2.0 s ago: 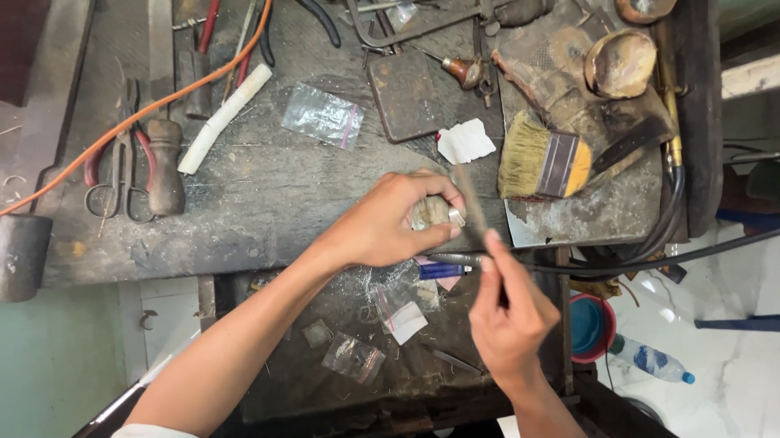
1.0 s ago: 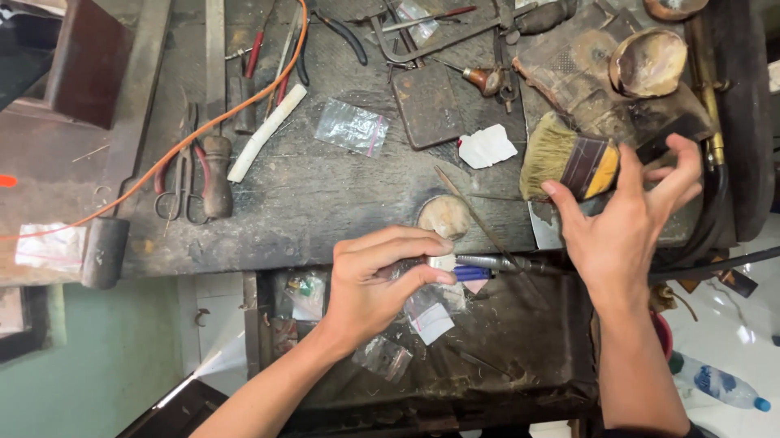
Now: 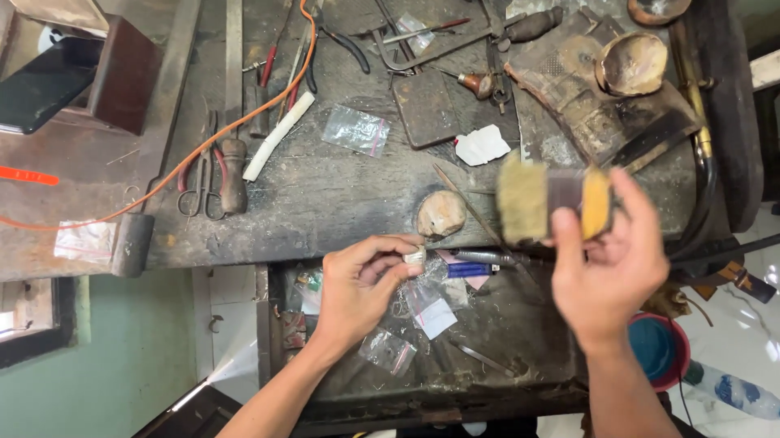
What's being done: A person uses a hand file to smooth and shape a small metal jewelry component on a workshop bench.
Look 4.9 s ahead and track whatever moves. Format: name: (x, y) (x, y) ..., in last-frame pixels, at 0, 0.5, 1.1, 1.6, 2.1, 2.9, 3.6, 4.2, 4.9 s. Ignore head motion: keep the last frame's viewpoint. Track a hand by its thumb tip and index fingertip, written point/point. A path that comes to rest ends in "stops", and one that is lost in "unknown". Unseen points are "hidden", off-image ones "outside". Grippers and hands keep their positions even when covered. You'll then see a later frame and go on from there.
metal hand file: (484, 224) (484, 224) (497, 230) (480, 239) (487, 233) (483, 240) (458, 182) (458, 183) (482, 237)
small silver jewelry piece: (414, 255) (433, 257) (440, 236) (451, 199) (462, 193) (452, 187) stops
wide yellow-handled brush: (555, 202) (556, 169) stops
left hand: (422, 268)/(416, 253) (446, 277)/(431, 270) (449, 256)/(422, 238) (461, 214)/(456, 184) (466, 201)/(472, 187) (454, 196)/(463, 189) (452, 198)/(470, 188) stops
right hand: (571, 205)/(612, 175) (529, 256)/(543, 230) (510, 285)/(510, 263) (490, 303)/(485, 281) (499, 286)/(507, 261) (501, 287)/(505, 272) (480, 236)/(474, 220) (481, 240)/(476, 219) (498, 284)/(496, 272)

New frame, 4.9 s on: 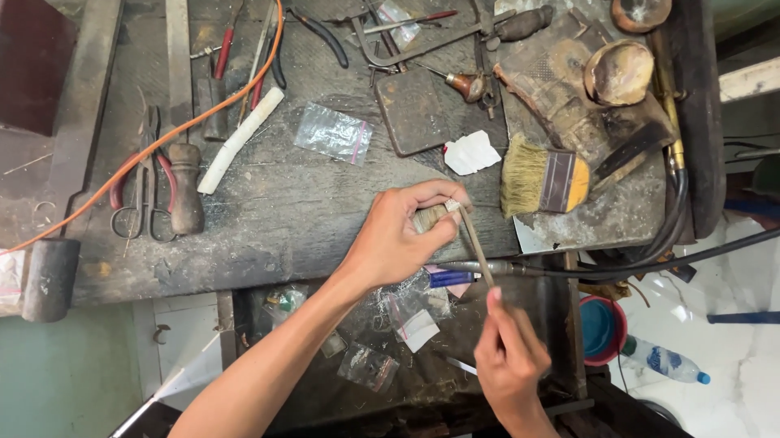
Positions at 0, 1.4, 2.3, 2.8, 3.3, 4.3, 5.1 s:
metal hand file: (483, 263) (454, 185) (483, 253) (485, 259) (487, 264) (484, 260) (464, 204)
right hand: (490, 302)/(490, 292) (469, 243)/(463, 242) (488, 291)/(488, 286) (487, 296)/(488, 291) (487, 297)/(490, 308) (486, 290)/(487, 282) (474, 245)/(469, 237)

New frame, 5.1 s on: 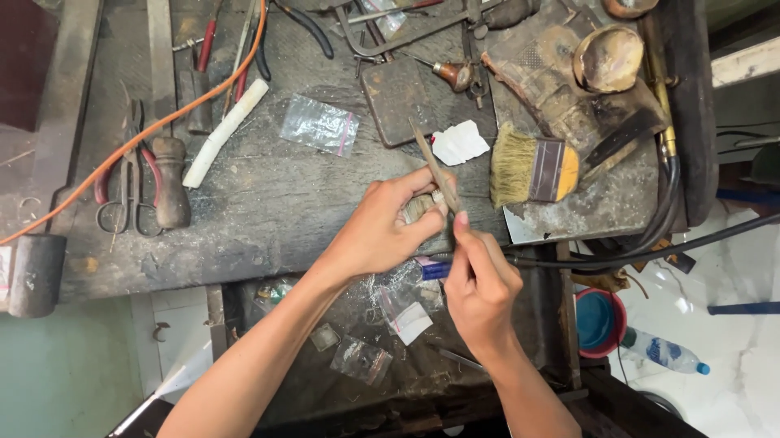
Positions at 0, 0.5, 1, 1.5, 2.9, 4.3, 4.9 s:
metal hand file: (447, 192) (448, 195) (451, 200) (451, 202) (469, 238) (477, 255) (476, 251)
right hand: (459, 233)/(453, 225) (462, 230)/(451, 226) (465, 237)/(458, 236) (465, 241)/(460, 240) (473, 268)/(471, 263) (482, 292)/(481, 285) (480, 288)/(481, 277)

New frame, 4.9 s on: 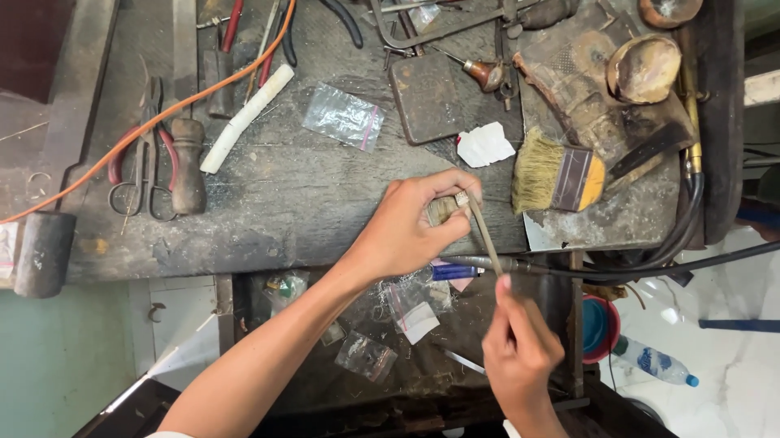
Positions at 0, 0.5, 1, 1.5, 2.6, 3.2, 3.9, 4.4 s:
metal hand file: (494, 257) (495, 260) (498, 264) (498, 263) (491, 244) (476, 205) (495, 252) (496, 255)
right hand: (495, 293)/(498, 283) (499, 296)/(501, 287) (504, 299)/(502, 297) (504, 298)/(503, 311) (502, 288)/(498, 275) (487, 248)/(483, 238) (497, 281)/(497, 273) (499, 286)/(500, 278)

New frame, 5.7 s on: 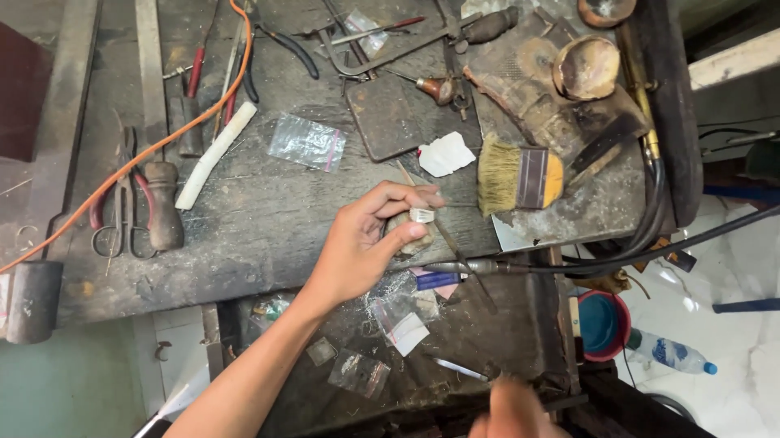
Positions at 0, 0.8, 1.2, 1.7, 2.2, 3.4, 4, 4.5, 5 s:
metal hand file: (447, 236) (447, 236) (447, 236) (446, 233) (439, 274) (446, 271) (425, 226) (422, 224) (427, 235)
small silver jewelry piece: (422, 215) (418, 218) (417, 225) (414, 237) (417, 238) stops
left hand: (427, 228)/(423, 212) (422, 230)/(424, 207) (422, 233)/(425, 217) (423, 247)/(421, 226) (423, 242)/(412, 238) (425, 243)/(412, 240) (425, 241)/(419, 248) stops

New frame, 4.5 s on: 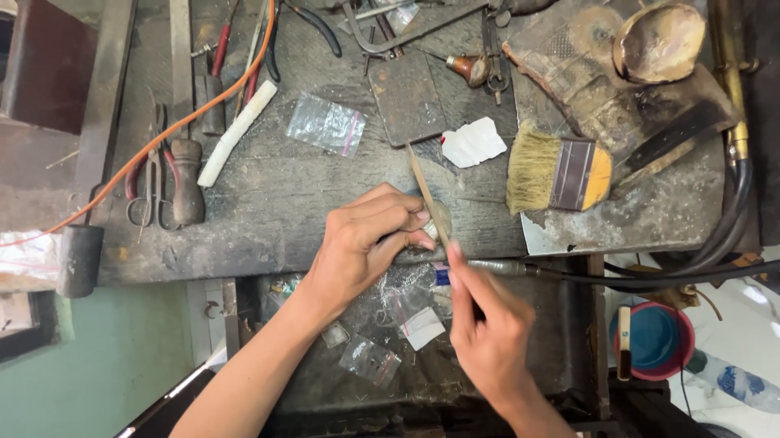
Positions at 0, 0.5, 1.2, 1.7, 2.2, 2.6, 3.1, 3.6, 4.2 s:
metal hand file: (433, 212) (438, 224) (457, 277) (456, 276) (454, 269) (462, 285) (463, 277) (449, 246) (455, 258)
right hand: (452, 282)/(453, 255) (453, 290)/(458, 262) (464, 326)/(468, 305) (461, 322)/(466, 302) (463, 320)/(469, 296) (474, 332)/(475, 312) (475, 323)/(477, 299) (469, 305)/(469, 281) (475, 312)/(475, 281)

